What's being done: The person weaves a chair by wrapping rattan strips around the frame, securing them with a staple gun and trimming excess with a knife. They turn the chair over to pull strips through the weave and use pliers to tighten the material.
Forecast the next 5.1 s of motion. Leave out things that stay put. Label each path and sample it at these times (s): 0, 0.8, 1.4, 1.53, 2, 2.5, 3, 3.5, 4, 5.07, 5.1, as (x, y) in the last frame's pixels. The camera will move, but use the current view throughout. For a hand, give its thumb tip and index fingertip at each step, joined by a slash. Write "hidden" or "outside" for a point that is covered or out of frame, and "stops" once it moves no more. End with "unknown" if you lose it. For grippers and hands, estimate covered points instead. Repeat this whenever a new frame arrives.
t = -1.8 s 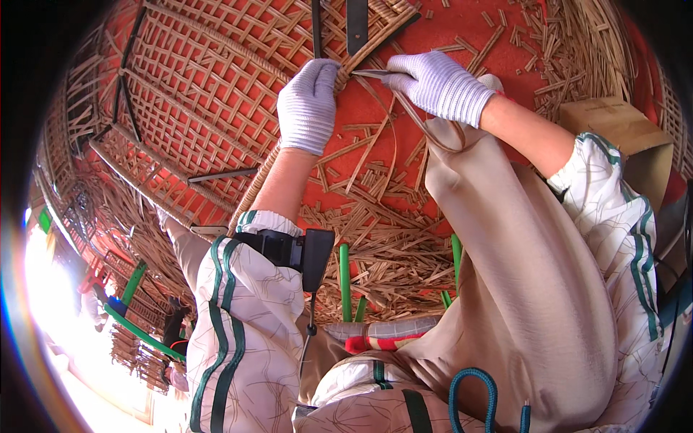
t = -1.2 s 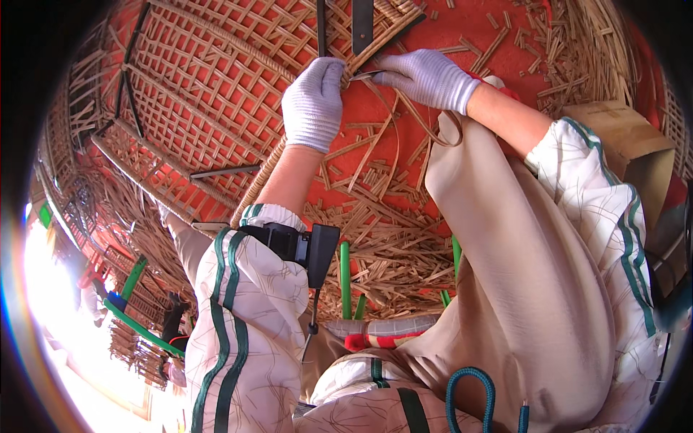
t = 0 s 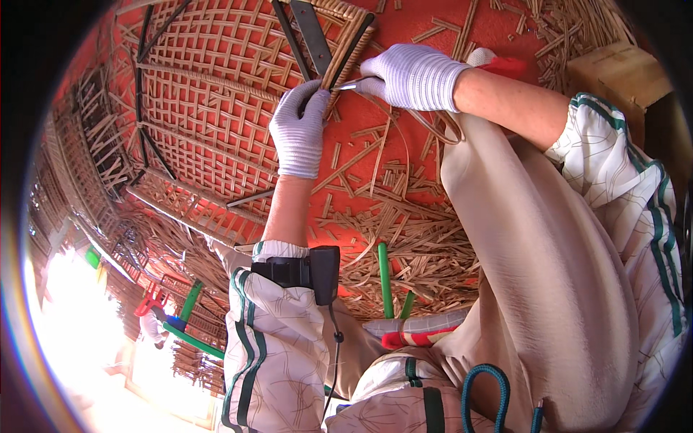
woven rattan chair frame: (222, 114) (220, 116) (220, 115) (213, 116) (224, 147) (232, 151) (235, 154) (242, 158) (238, 147) (176, 107) (174, 107)
pointed metal pliers: (352, 86) (345, 87) (339, 90) (342, 71) outside outside (262, 32) (247, 56) (479, 0) outside outside
left hand: (319, 92)/(319, 83) (321, 86)/(325, 82) (322, 86)/(326, 83) (314, 88)/(320, 86) (314, 110)/(319, 116) (320, 104)/(323, 112) (322, 102)/(324, 109) (324, 105)/(322, 110) (319, 105)/(321, 110) (192, 101)/(232, 110) (189, 103)/(230, 111)
right hand: (359, 86)/(369, 79) (360, 88)/(362, 79) (355, 88)/(352, 79) (361, 77)/(364, 68) (355, 42)/(351, 44) (339, 46)/(346, 44) (318, 85)/(319, 58) (302, 86)/(305, 87) outside (375, 36)/(378, 21) (354, 50)/(354, 32)

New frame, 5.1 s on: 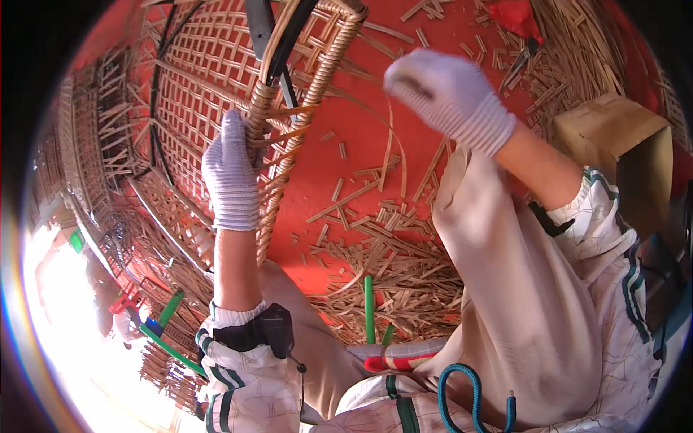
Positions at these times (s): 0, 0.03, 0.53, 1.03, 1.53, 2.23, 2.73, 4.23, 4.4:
woven rattan chair frame: (211, 114) (209, 113) (226, 112) (230, 110) (234, 106) (235, 107) (234, 108) (231, 106) (224, 108)
bunch of rattan strip ends: (352, 103) (352, 103) (372, 113) (360, 102) (371, 81) (364, 99) (353, 89) (345, 91) (342, 91)
left hand: (228, 112)/(261, 129) (226, 114)/(259, 130) (291, 109)/(306, 129) (322, 115)/(317, 114) (331, 91)/(330, 83) (331, 93)/(333, 85) (338, 88)/(337, 78) (338, 78)/(325, 67) (332, 78)/(319, 64)
right hand: (398, 86)/(401, 72) (379, 97)/(380, 80) (390, 132)/(368, 113) (383, 122)/(395, 122) (374, 98)/(390, 115) (368, 117)/(393, 130) (351, 93)/(364, 101) (358, 108)/(360, 108) (346, 96)/(364, 109)

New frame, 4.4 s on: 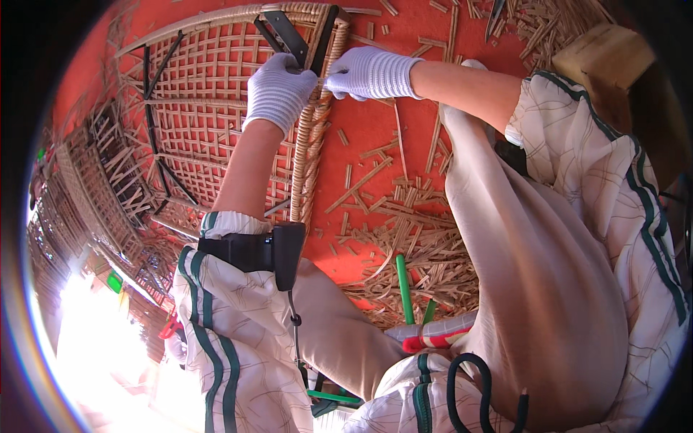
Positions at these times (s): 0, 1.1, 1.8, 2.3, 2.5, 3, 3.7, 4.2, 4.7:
woven rattan chair frame: (214, 130) (208, 98) (217, 106) (197, 143) (205, 123) (220, 122) (218, 110) stops
gray pneumatic staple gun: hidden hidden hidden hidden hidden (379, 63) (393, 113) (383, 117) (381, 112)
bunch of rattan strip ends: (324, 82) (371, 71) stops
left hand: (309, 73)/(294, 63) (305, 67)/(300, 59) (333, 49)/(326, 40) (318, 62)/(309, 55) (317, 63)/(309, 57) (313, 70)/(296, 62) (317, 69)/(303, 62) (313, 76)/(304, 67) (313, 77)/(305, 66)

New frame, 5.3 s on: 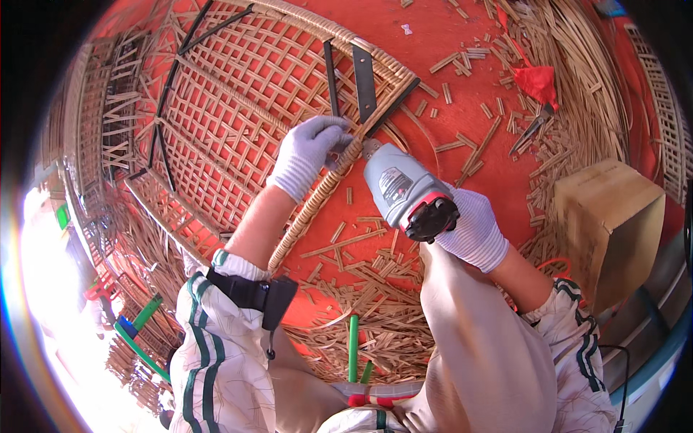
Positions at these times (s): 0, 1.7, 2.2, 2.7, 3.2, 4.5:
woven rattan chair frame: (249, 119) (244, 156) (244, 162) (243, 162) (239, 160) outside
gray pneumatic staple gun: (409, 195) (417, 183) (424, 175) (424, 174) (479, 190) (658, 364)
left hand: (338, 129)/(345, 127) (361, 157)/(354, 149) stops
right hand: (423, 225)/(423, 180) (419, 227)/(423, 196) (421, 218)/(430, 194) (422, 214)/(432, 196) (467, 230)/(474, 216) (654, 356)/(666, 347)

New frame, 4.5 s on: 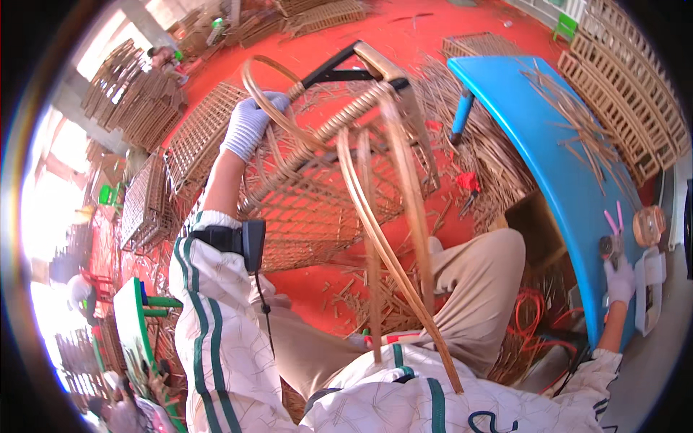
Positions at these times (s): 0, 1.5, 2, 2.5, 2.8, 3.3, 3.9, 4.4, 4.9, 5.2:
woven rattan chair frame: (319, 179) (232, 189) (249, 199) (261, 201) (253, 209) (248, 205) (247, 178) (272, 249) (300, 265) (305, 268)
gray pneumatic staple gun: (610, 254) hidden (609, 277) stops
left hand: (283, 97)/(283, 100) (135, 286)/(144, 278) (132, 243)/(140, 239) (132, 255)/(138, 250) (123, 264)/(128, 259) (114, 261)/(117, 257) (206, 126)/(214, 136) (255, 184)/(257, 190) (326, 218)/(320, 219) (325, 215)/(319, 216)
right hand: (608, 263)/(620, 253) (449, 223)/(455, 222) (425, 194)/(429, 191) (403, 181)/(397, 183) (402, 180)/(406, 188) (396, 193)/(397, 198) (441, 186)/(440, 184) (446, 227)/(443, 218) (445, 254)/(444, 246) (444, 250)/(444, 233)

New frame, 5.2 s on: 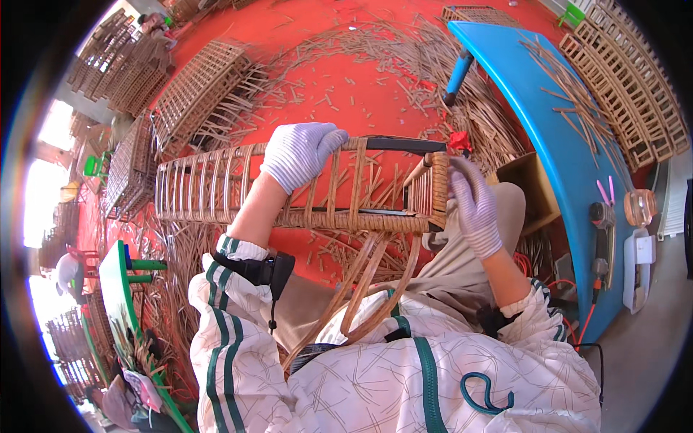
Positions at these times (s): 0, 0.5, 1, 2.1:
woven rattan chair frame: (314, 189) (304, 182) (306, 159) (305, 187)
long rattan strips: (390, 279) (390, 279) (390, 279) (400, 97)
left hand: (341, 134)/(331, 138) (330, 121)/(320, 125) (342, 122)/(332, 97) (342, 148)/(337, 126)
right hand: (454, 177)/(453, 163) (422, 166)/(426, 161) (434, 132)/(445, 115) (384, 111)/(390, 113)

